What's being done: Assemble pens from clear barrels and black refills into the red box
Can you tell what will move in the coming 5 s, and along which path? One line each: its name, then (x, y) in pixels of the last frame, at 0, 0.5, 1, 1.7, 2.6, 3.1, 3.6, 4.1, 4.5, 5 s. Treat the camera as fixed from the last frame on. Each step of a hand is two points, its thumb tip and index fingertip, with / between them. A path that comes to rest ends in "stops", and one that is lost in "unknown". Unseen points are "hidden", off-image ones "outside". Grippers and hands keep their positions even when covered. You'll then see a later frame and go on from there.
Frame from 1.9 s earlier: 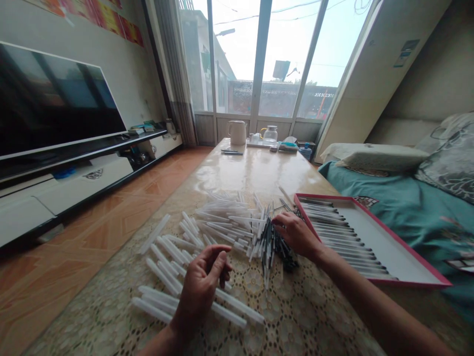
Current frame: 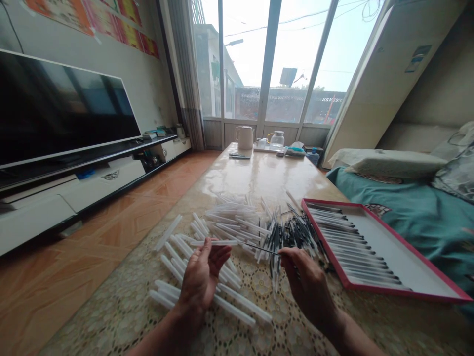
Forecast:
clear pen barrel: (215, 243) (214, 244) (236, 253) (236, 251) (241, 256) (242, 257) (244, 260) stops
black pen refill: (263, 250) (262, 252) (260, 261) hidden hidden hidden hidden hidden hidden hidden
left hand: (211, 241)/(216, 243) (212, 242)/(216, 244) (233, 247)/(235, 250) (230, 252)/(233, 250) (239, 255)/(239, 252) (239, 255)/(241, 253) (243, 258)/(245, 257) stops
right hand: (285, 261)/(278, 258) (286, 263)/(279, 262) (280, 268)/(271, 265) (309, 268)/(303, 265) (271, 268)/(273, 268) (271, 265)/(273, 264) (273, 263)/(275, 279) (275, 266)/(276, 285) (274, 268)/(276, 288) (273, 269)/(274, 279)

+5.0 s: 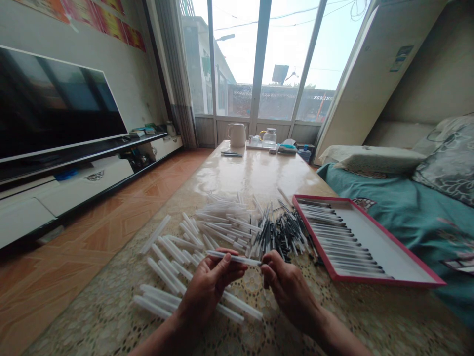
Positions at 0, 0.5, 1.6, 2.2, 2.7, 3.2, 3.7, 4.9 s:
clear pen barrel: (236, 259) (235, 258) (239, 266) (266, 247) (266, 247) (262, 253) (253, 264) (252, 270)
clear pen cap: hidden hidden hidden hidden hidden (233, 247) (225, 255) (235, 264)
left hand: (234, 256)/(236, 255) (234, 256)/(235, 255) (243, 268)/(248, 265) (241, 287)/(252, 280) (235, 252)/(243, 250) (235, 249)/(242, 244) (227, 254)/(229, 251) (237, 265)/(239, 264)
right hand: (263, 267)/(264, 277) (264, 267)/(262, 277) (258, 275)/(256, 273) (273, 259)/(267, 258) (272, 258)/(267, 256) (272, 264)/(266, 262) (264, 273)/(263, 274) (259, 275)/(265, 292)

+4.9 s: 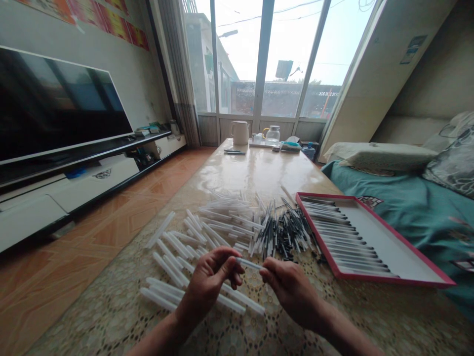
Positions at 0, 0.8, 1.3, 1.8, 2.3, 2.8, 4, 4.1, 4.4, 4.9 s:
clear pen barrel: (254, 266) (328, 203) (321, 201) (314, 202) hidden hidden hidden hidden hidden hidden
clear pen barrel: (241, 298) (241, 298) (241, 298) (241, 298) (241, 298) (241, 272) (203, 243) (214, 252) (220, 253) (218, 249)
black pen refill: hidden hidden hidden hidden hidden hidden (278, 265) (272, 275) (262, 279) (264, 261)
left hand: (239, 260)/(241, 259) (240, 261)/(242, 251) (239, 261)/(241, 253) (235, 257)/(238, 252) (222, 291)/(232, 294) (226, 271)/(231, 274) (208, 233)/(207, 235) (210, 240)/(210, 241) (213, 244)/(214, 243) (212, 245)/(217, 239)
right hand: (261, 271)/(267, 287) (326, 208)/(320, 210) (331, 202)/(325, 203) (313, 206)/(311, 205) (281, 258)/(274, 261) (277, 268)/(271, 272) (293, 280)/(287, 277) (289, 291)/(282, 291) (282, 295)/(275, 299) (274, 269)/(274, 268)

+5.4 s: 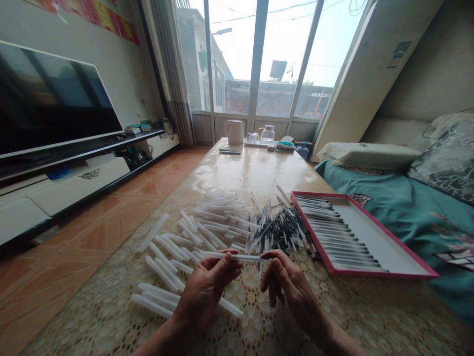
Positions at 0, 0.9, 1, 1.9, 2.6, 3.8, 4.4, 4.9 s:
small black pen end piece: hidden (282, 253) (272, 258) (262, 262) (265, 265) (263, 263) (265, 266) hidden
right hand: (274, 260)/(263, 262) (282, 256)/(281, 257) (275, 260)/(276, 262) (263, 266)/(264, 265) (267, 262)/(264, 277) (265, 265)/(262, 270) (265, 265)/(264, 278) (265, 265)/(265, 281)

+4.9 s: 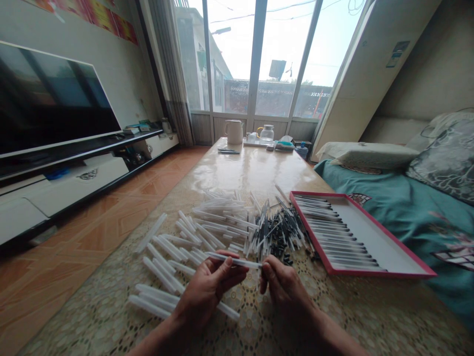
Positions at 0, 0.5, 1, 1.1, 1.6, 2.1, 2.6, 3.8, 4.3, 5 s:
clear pen barrel: (235, 261) (236, 262) (247, 261) (259, 250) (263, 248) (254, 259) (252, 264) (252, 279) (287, 225) (322, 211)
clear pen cap: hidden hidden hidden hidden hidden (227, 249) (227, 257) (236, 273) hidden hidden
left hand: (234, 259)/(235, 258) (235, 261)/(237, 260) (241, 266)/(242, 248) (234, 261)/(242, 245) (230, 264)/(236, 260) (228, 255)/(235, 255) (231, 254)/(231, 253) (238, 273)/(240, 275) (228, 256)/(226, 238) (227, 256)/(228, 248)
right hand: (263, 265)/(263, 281) (264, 266)/(267, 286) (262, 270)/(258, 276) (268, 265)/(265, 273) (270, 262)/(265, 263) (266, 269)/(261, 269) (264, 271)/(259, 271) (261, 282)/(264, 309) (293, 237)/(285, 234) (329, 218)/(325, 218)

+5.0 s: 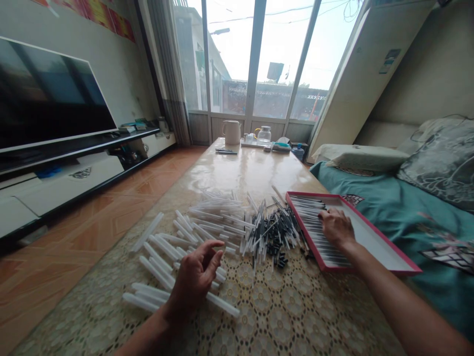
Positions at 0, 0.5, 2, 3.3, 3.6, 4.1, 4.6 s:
clear pen barrel: (218, 302) (218, 303) (214, 247) (214, 249) (218, 251) (215, 247) (219, 252)
black pen refill: hidden hidden (271, 252) (260, 250) (249, 255) hidden hidden
left hand: (224, 254)/(225, 247) (207, 309)/(222, 305) (220, 249)/(217, 243) (219, 251)/(219, 248) (223, 253)/(224, 251) (216, 251)/(216, 248) (224, 253)/(222, 251)
right hand: (323, 218)/(320, 218) (290, 230)/(287, 229) (269, 251)/(271, 253) (263, 251)/(264, 249) (254, 258)/(252, 257) (277, 250)/(271, 244) (264, 251)/(262, 248)

